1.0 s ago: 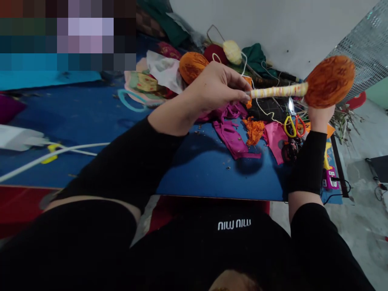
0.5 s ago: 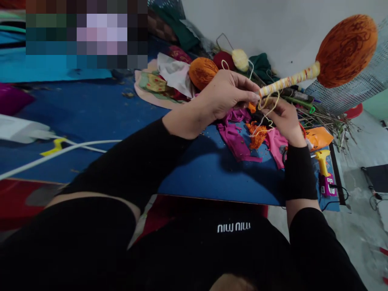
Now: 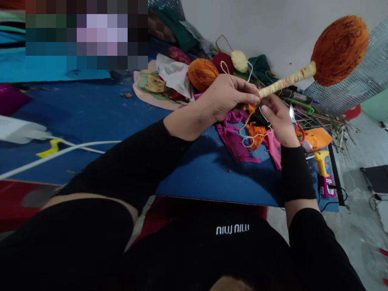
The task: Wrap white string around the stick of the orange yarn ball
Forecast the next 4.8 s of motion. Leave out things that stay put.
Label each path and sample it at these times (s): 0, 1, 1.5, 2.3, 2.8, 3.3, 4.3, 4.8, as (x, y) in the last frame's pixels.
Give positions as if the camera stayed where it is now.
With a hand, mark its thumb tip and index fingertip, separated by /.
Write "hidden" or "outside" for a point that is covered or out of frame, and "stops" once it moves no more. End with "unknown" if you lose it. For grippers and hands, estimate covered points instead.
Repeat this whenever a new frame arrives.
stick with orange yarn ball and blue loop: (274, 87) (271, 97) (268, 113) (265, 116) (263, 93) (270, 106) (273, 88) (268, 88)
white string: (261, 115) (262, 113) (266, 121) (268, 122) (291, 102) (282, 102) (262, 101) (259, 102)
left hand: (258, 100)/(256, 96) (254, 104)/(260, 102) (258, 113)/(262, 112) (260, 116)/(267, 120) (247, 93)/(255, 90) (253, 108)/(257, 102) (256, 99)/(260, 96) (258, 97)/(257, 93)
right hand: (260, 104)/(258, 100) (265, 102)/(259, 113) (269, 100)/(267, 105) (264, 102)/(265, 112) (303, 109)/(303, 106) unknown

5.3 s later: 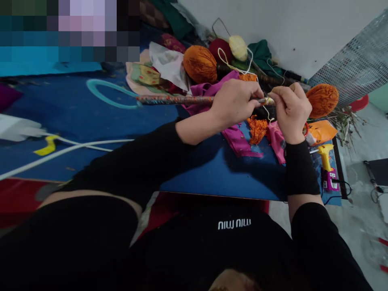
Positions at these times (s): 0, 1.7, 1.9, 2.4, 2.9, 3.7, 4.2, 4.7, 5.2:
stick with orange yarn ball and blue loop: (267, 101) (275, 94) (278, 82) (275, 78) (272, 89) (268, 108) (267, 109) (268, 94) (271, 95)
white string: (267, 110) (277, 107) (273, 106) (265, 93) (261, 94) (264, 90) (263, 90) (290, 93) (281, 93)
right hand: (270, 88)/(266, 95) (308, 98)/(306, 97) (294, 91)/(290, 90) (266, 93)/(267, 113) (262, 98)/(262, 107) (265, 89)/(268, 103) (264, 92)/(269, 105) (302, 93)/(304, 88) unknown

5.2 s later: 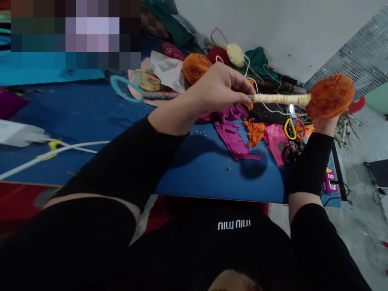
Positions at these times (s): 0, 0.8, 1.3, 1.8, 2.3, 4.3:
stick with orange yarn ball and blue loop: (267, 99) (269, 81) (268, 88) (262, 105) (263, 109) (256, 85)
white string: (276, 96) (261, 96) (259, 98) (259, 93) (260, 93) (274, 83)
left hand: (253, 101)/(252, 98) (255, 96)/(253, 89) (251, 97)/(255, 95) (254, 107)/(259, 106) (254, 110)/(259, 109) (237, 84)/(246, 79)

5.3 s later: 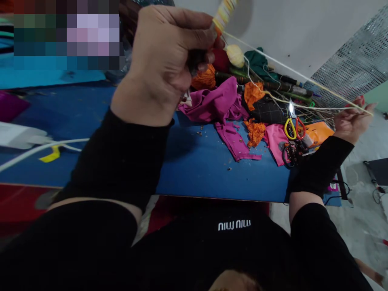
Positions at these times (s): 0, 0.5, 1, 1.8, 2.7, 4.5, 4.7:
stick with orange yarn ball and blue loop: (221, 18) (249, 42) (269, 73) (272, 85) (265, 111) (270, 86) (271, 87)
white string: (297, 74) (283, 110) (278, 108) (260, 100) (259, 96) (268, 113) (267, 111)
left hand: (226, 35)/(216, 31) (238, 64)/(237, 54) (249, 89)/(254, 82) (256, 96)/(255, 94) (257, 115)/(261, 113) (253, 97)/(256, 91) (256, 99)/(257, 92)
right hand: (364, 95)/(350, 103) (332, 101)/(340, 87) unknown

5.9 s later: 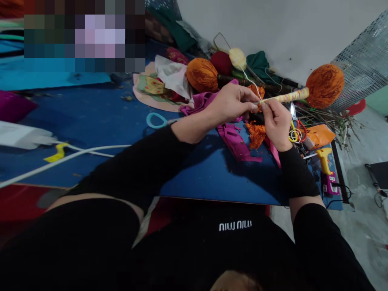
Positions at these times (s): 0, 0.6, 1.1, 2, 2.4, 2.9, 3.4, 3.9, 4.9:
stick with orange yarn ball and blue loop: (273, 100) (270, 100) (261, 112) (266, 121) (267, 122) (260, 94) (269, 97) (272, 89) (271, 93)
white string: (259, 95) (257, 92) (257, 92) (261, 97) (259, 95) (296, 96) (272, 117) (261, 101) (257, 91)
left hand: (254, 109)/(258, 106) (254, 110)/(255, 106) (255, 115)/(257, 114) (255, 118)/(262, 113) (256, 119)/(263, 119) (245, 91)/(250, 90) (251, 101)/(257, 100) stops
right hand: (262, 102)/(260, 115) (260, 109)/(259, 116) (262, 105)/(263, 110) (270, 105)/(269, 112) (267, 109)/(264, 114) (322, 104)/(323, 96) (299, 98)/(296, 101) (258, 101)/(256, 111) (260, 105)/(258, 115)

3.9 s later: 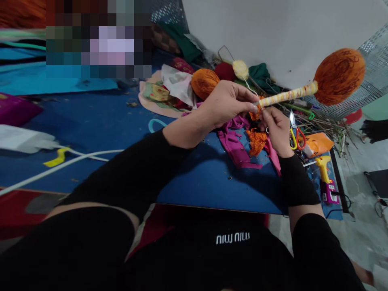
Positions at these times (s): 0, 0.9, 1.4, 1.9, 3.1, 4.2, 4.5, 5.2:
stick with orange yarn ball and blue loop: (273, 99) (272, 103) (265, 118) (267, 124) (275, 113) (272, 104) (267, 111) (266, 125)
white string: (262, 110) (258, 101) (262, 109) (268, 131) (276, 123) (258, 102) (259, 102) (269, 135)
left hand: (256, 109)/(260, 107) (253, 109)/(260, 107) (256, 118)/(259, 118) (257, 123)/(266, 119) (255, 116)/(262, 113) (255, 111)/(259, 111) (255, 117)/(259, 114) (257, 125)/(265, 121)
right hand: (259, 110)/(257, 119) (261, 114)/(259, 123) (266, 111)/(264, 113) (268, 111)/(267, 119) (300, 111)/(302, 116) (263, 114)/(261, 123) (266, 114)/(263, 117) (265, 111)/(265, 118)

